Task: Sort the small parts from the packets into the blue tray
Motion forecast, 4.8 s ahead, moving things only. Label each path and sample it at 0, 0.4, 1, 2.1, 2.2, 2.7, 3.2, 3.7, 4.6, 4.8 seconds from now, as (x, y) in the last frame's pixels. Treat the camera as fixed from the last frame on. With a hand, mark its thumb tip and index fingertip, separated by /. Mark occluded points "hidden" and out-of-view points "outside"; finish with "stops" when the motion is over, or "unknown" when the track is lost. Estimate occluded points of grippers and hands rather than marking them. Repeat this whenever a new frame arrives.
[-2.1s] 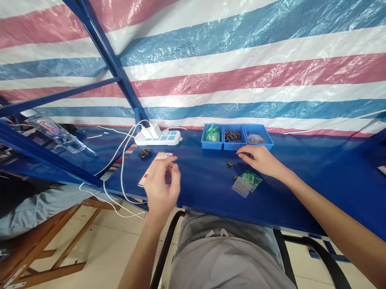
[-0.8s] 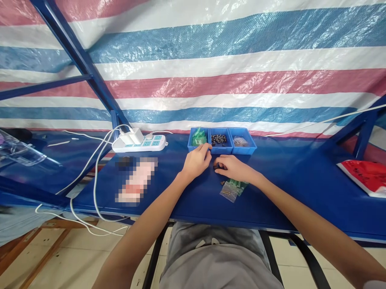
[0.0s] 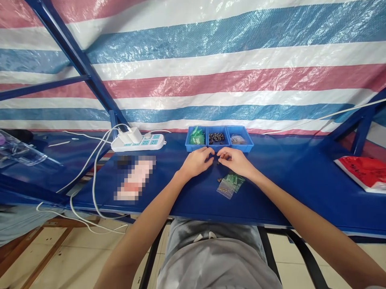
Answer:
left hand: (212, 159)/(214, 156) (215, 159)/(213, 160) (215, 160)/(216, 158) (216, 155)/(218, 154) (216, 155)/(219, 154) (215, 153)/(218, 147) (214, 152)/(215, 149) (208, 152)/(212, 148) (210, 159)/(213, 158) (210, 159)/(213, 159)
right hand: (219, 161)/(217, 158) (216, 158)/(217, 156) (217, 158)/(217, 156) (219, 155)/(219, 161) (219, 155)/(219, 162) (219, 157)/(216, 158) (220, 152)/(218, 154) (219, 162)/(217, 161) (224, 158)/(220, 161) (224, 160)/(219, 162)

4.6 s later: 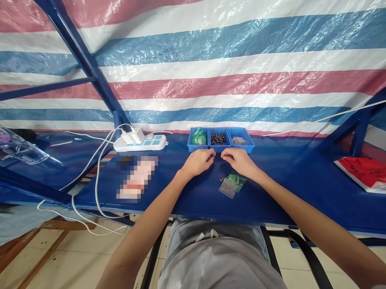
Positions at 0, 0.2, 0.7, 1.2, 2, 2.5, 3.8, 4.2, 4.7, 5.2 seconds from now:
left hand: (213, 158)/(215, 157) (212, 158)/(215, 158) (214, 160)/(217, 157) (216, 156)/(219, 157) (218, 156)/(219, 148) (218, 153)/(222, 152) (217, 152)/(218, 157) (219, 155)/(219, 155) (217, 151)/(221, 151) (219, 150)/(219, 156)
right hand: (226, 157)/(222, 160) (226, 159)/(221, 162) (223, 158)/(218, 159) (219, 158)/(219, 160) (220, 154)/(219, 152) (220, 155)/(220, 159) (220, 154)/(221, 154) (220, 152)/(223, 158) stops

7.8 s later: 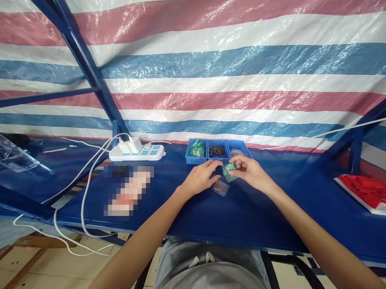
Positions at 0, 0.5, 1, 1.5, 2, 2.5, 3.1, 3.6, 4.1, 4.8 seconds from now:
green parts packet: (229, 171) (220, 167) (223, 164) (224, 162) (222, 164) (220, 165) (223, 164) (222, 164) (223, 167) (225, 165)
left hand: (219, 177)/(223, 167) (217, 168)/(218, 167) (214, 167)/(219, 156) (215, 167)/(221, 162) (213, 170)/(217, 159) (214, 163)/(216, 163) (221, 174)/(221, 159) (220, 169)/(222, 162) (220, 165)/(215, 168) (220, 174)/(225, 163)
right hand: (229, 172)/(230, 165) (223, 170)/(221, 169) (224, 167)/(232, 172) (225, 166)/(229, 166) (228, 169)/(225, 159) (224, 168)/(226, 174) (227, 165)/(229, 167) (227, 165)/(225, 163) (223, 173)/(220, 168) (227, 165)/(225, 168)

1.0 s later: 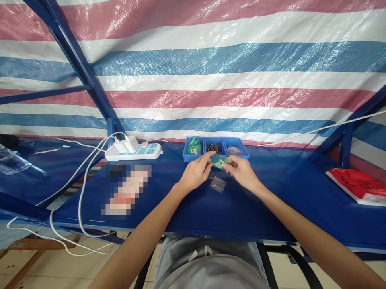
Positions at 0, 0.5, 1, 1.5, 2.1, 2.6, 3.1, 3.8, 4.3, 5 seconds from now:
green parts packet: (220, 161) (221, 160) (219, 161) (217, 162) (219, 161) (218, 161) (219, 164) (221, 162) (214, 154) (193, 147)
left hand: (211, 165)/(216, 154) (212, 164)/(217, 159) (211, 167)/(214, 157) (211, 160)/(213, 160) (218, 171)/(218, 156) (217, 166)/(219, 159) (216, 163)/(212, 166) (217, 171)/(222, 160) (210, 161)/(212, 150) (187, 154)/(190, 150)
right hand: (221, 164)/(228, 169) (222, 163)/(226, 163) (225, 166)/(222, 156) (221, 165)/(223, 171) (223, 163)/(225, 164) (224, 162)/(222, 160) (220, 170)/(217, 166) (223, 162)/(222, 165) (221, 163)/(222, 155) (197, 148)/(195, 147)

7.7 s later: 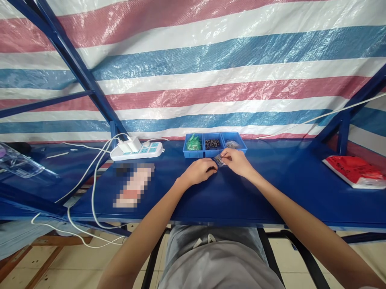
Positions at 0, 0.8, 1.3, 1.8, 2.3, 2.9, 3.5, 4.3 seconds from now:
clear parts packet: (219, 161) (212, 157) (214, 159) (212, 158) (214, 159) (214, 156) (232, 146) (232, 145)
left hand: (215, 170)/(217, 171) (208, 157)/(211, 159) (213, 165)/(216, 158) (210, 157)/(211, 156) (216, 167)/(215, 157) (213, 160)/(214, 157) (210, 159)/(212, 157) (207, 160)/(208, 160)
right hand: (223, 159)/(222, 159) (213, 159)/(211, 160) (215, 158)/(217, 153) (212, 162)/(215, 160) (215, 156)/(219, 162) (217, 153)/(216, 159) (236, 144)/(237, 138) (212, 172)/(211, 173)

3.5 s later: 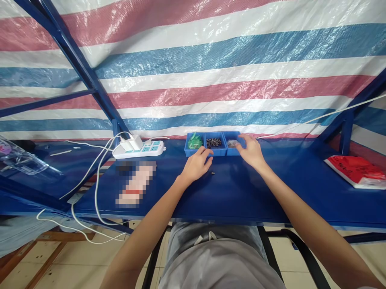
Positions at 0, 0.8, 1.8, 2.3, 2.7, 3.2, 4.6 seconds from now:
small black and brass part: (213, 173) (212, 170) (216, 160) (215, 158) stops
right hand: (237, 143)/(238, 137) (213, 171)/(213, 172) (218, 159)/(214, 161) (215, 160)/(215, 161) (216, 158)/(215, 163) (215, 161)/(213, 163) (216, 159)/(216, 162)

